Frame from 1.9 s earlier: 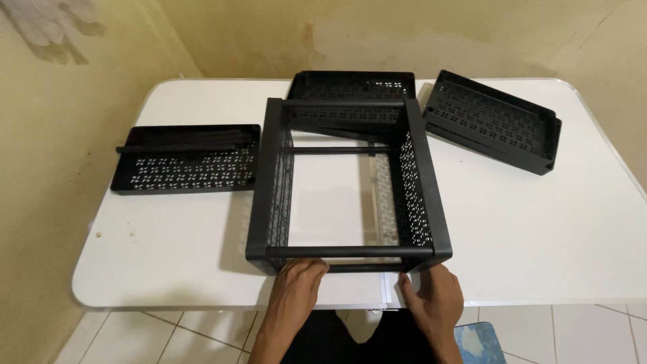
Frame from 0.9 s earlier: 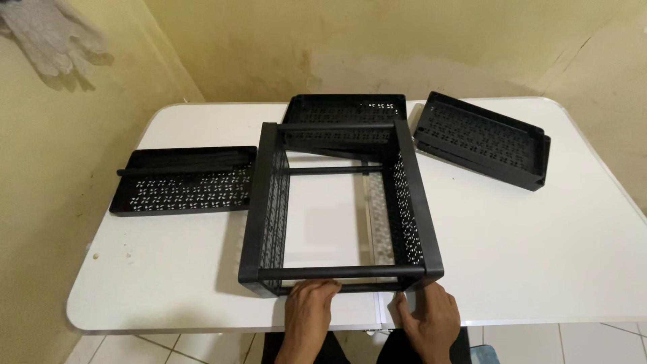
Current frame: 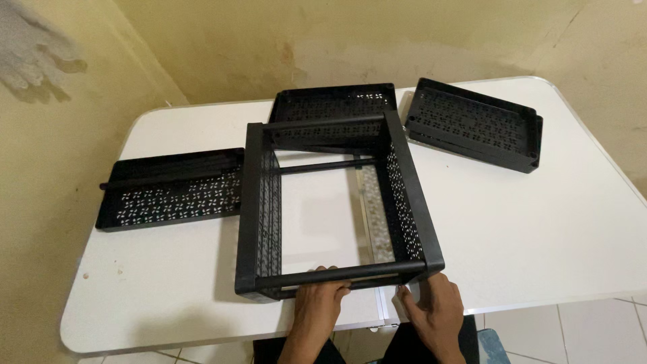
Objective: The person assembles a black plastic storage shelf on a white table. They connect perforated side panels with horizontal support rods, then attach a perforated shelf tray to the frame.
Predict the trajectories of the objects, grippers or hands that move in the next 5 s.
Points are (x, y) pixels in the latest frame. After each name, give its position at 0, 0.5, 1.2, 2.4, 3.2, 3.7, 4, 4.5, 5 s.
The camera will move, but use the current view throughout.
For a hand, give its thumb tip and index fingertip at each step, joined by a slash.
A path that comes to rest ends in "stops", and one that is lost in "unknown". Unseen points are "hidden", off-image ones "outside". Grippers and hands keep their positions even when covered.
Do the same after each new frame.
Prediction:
black plastic shelf frame: (334, 205) (340, 202) (335, 204) (332, 195) (336, 194) (334, 194) (331, 193) (337, 193) (331, 192)
left hand: (348, 290)/(348, 282) (380, 286)/(377, 277) (358, 287)/(357, 282) (370, 285)/(362, 270) (361, 282)/(358, 271) (367, 282)/(366, 269) (351, 281)/(348, 271) (359, 283)/(359, 273) (356, 283)/(359, 275)
right hand: (403, 289)/(419, 268) (407, 287)/(421, 268) (409, 292)/(423, 272) (418, 290)/(419, 276) (419, 294)/(422, 276) (422, 292)/(419, 273) (417, 296)/(415, 276) (417, 297)/(414, 281) (411, 295)/(408, 283)

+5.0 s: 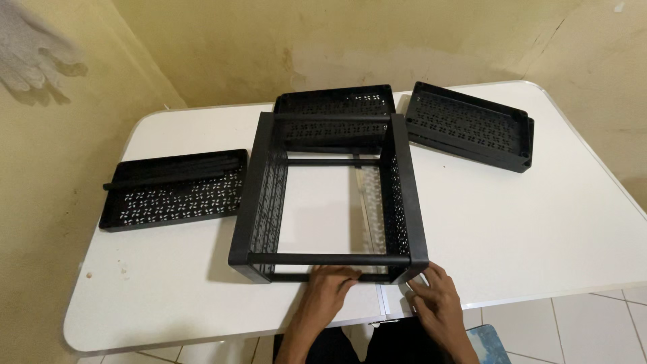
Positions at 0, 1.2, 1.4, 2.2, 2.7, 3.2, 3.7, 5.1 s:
black plastic shelf frame: (330, 197) (339, 204) (341, 203) (351, 197) (357, 195) (371, 186) (380, 188) (243, 234)
left hand: (358, 283)/(360, 276) (200, 312)/(203, 296) (250, 245)/(243, 231) (288, 294)/(277, 278) (293, 287)/(286, 289) (289, 284)/(283, 285) (289, 283)/(281, 276) outside
right hand: (412, 294)/(409, 282) (476, 259)/(461, 236) (424, 231)/(432, 204) (414, 281)/(435, 248) (404, 276)/(414, 260) (396, 272)/(411, 251) (400, 267)/(413, 250) (323, 309)/(319, 299)

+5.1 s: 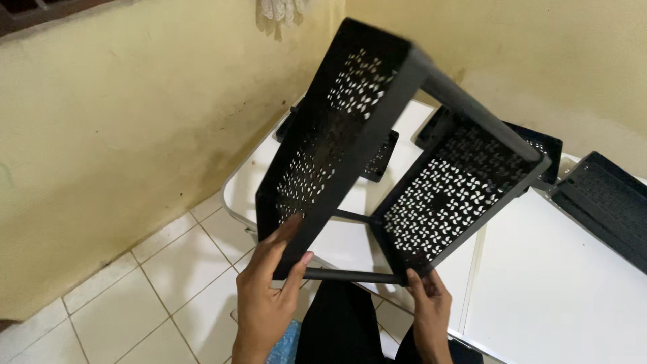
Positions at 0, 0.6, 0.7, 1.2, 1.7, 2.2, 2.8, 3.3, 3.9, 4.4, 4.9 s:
black plastic shelf frame: (384, 177) (323, 166) (299, 166) (235, 177) (215, 170) (334, 200) (401, 216) (383, 222) (375, 221) (370, 215) (373, 205)
black support rod: hidden hidden hidden hidden hidden (527, 210) (514, 282) (511, 266) (503, 254) (496, 259) (517, 254)
black support rod: hidden hidden hidden hidden hidden (543, 188) (529, 262) (520, 250) (502, 244) (501, 247) (506, 253)
left hand: (305, 254)/(297, 225) (292, 219)/(280, 193) (252, 239)/(244, 212) (201, 253)/(196, 242) (195, 233)/(188, 221) (235, 260)/(222, 245) (327, 210)/(315, 198) (309, 216)/(299, 206) (305, 228)/(280, 208) (428, 328)/(409, 281) (449, 328)/(430, 261)
right hand: (411, 273)/(408, 266) (344, 270)/(338, 259) (355, 267)/(346, 250) (365, 146)/(368, 126) (374, 149)/(374, 136) (526, 248)/(509, 244) (506, 313)/(489, 305) (505, 303)/(496, 304) (499, 288)/(511, 272) (493, 285)/(508, 271) (521, 293)/(524, 282)

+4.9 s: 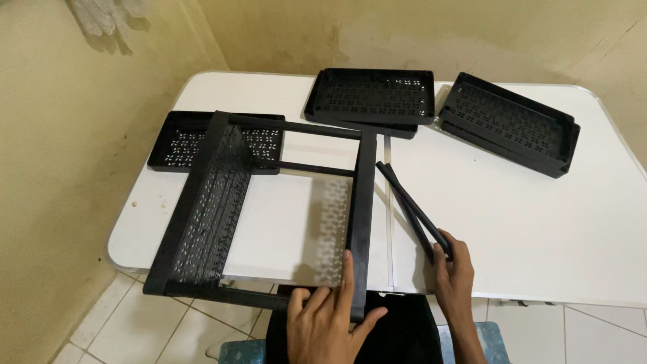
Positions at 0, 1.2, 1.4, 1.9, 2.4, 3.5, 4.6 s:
black plastic shelf frame: (275, 214) (364, 174) (360, 168) (354, 168) (356, 165) (355, 160) (353, 155)
black support rod: (419, 212) (473, 212) (471, 213) (472, 224) (470, 217) (468, 217) (470, 209)
black support rod: (410, 213) (468, 201) (466, 198) (464, 202) (466, 205) (481, 199) (473, 191)
left hand: (379, 315)/(342, 255) (433, 262)/(419, 221) (433, 261)/(418, 230) (421, 265)/(406, 234) (426, 259)/(400, 233) (420, 263)/(388, 244) (421, 259)/(386, 244)
right hand: (437, 244)/(438, 231) (492, 243)/(493, 233) (489, 244)/(493, 233) (482, 246)/(490, 238) (503, 248)/(496, 238) (484, 241)/(501, 230) (488, 244)/(488, 238)

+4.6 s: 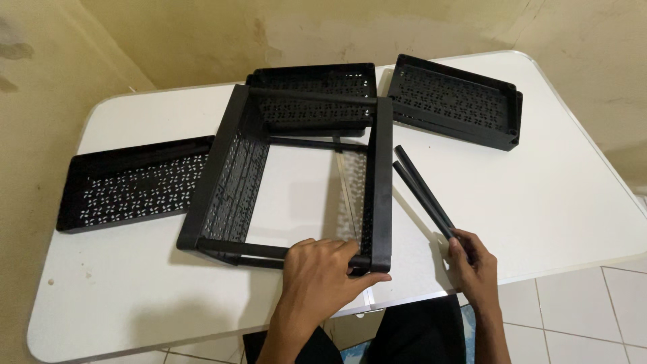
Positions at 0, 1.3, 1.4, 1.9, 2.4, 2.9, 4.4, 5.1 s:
black support rod: (428, 206) (474, 267) (472, 267) (470, 268) (486, 274) (482, 265) stops
left hand: (387, 281)/(349, 270) (385, 284)/(348, 273) (383, 284)/(347, 273) (386, 283)/(353, 268) (386, 279)/(357, 263) (387, 277)/(357, 261) (391, 279)/(369, 258) (391, 277)/(366, 250)
right hand: (450, 240)/(449, 232) (512, 282)/(508, 274) (492, 285)/(484, 270) (447, 276)/(437, 263) (405, 275)/(398, 251) (407, 266)/(401, 256) (410, 270)/(402, 248) (507, 324)/(488, 315)

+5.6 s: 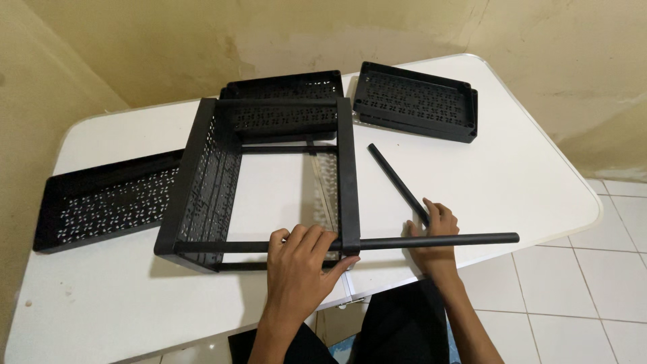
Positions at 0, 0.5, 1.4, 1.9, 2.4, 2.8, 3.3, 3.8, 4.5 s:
black support rod: (439, 241) (438, 234) (442, 231) (441, 231) (438, 233) (442, 234) (444, 234) (447, 236) (449, 224)
black support rod: (401, 185) (394, 203) (420, 260) (417, 256) (416, 258) (416, 255) (419, 255) (419, 257) (419, 262)
left hand: (358, 262)/(333, 242) (346, 266)/(320, 236) (345, 271)/(335, 250) (345, 272)/(335, 256) (344, 272)/(335, 259) (345, 272)/(338, 258) (345, 270)/(338, 256) stops
right hand: (409, 224)/(424, 204) (418, 237)/(419, 225) (417, 267)/(418, 253) (405, 265)/(412, 250) (386, 263)/(389, 250) (385, 265)/(388, 253) (387, 264)/(391, 252) (386, 266)/(392, 254) (391, 266)/(397, 255)

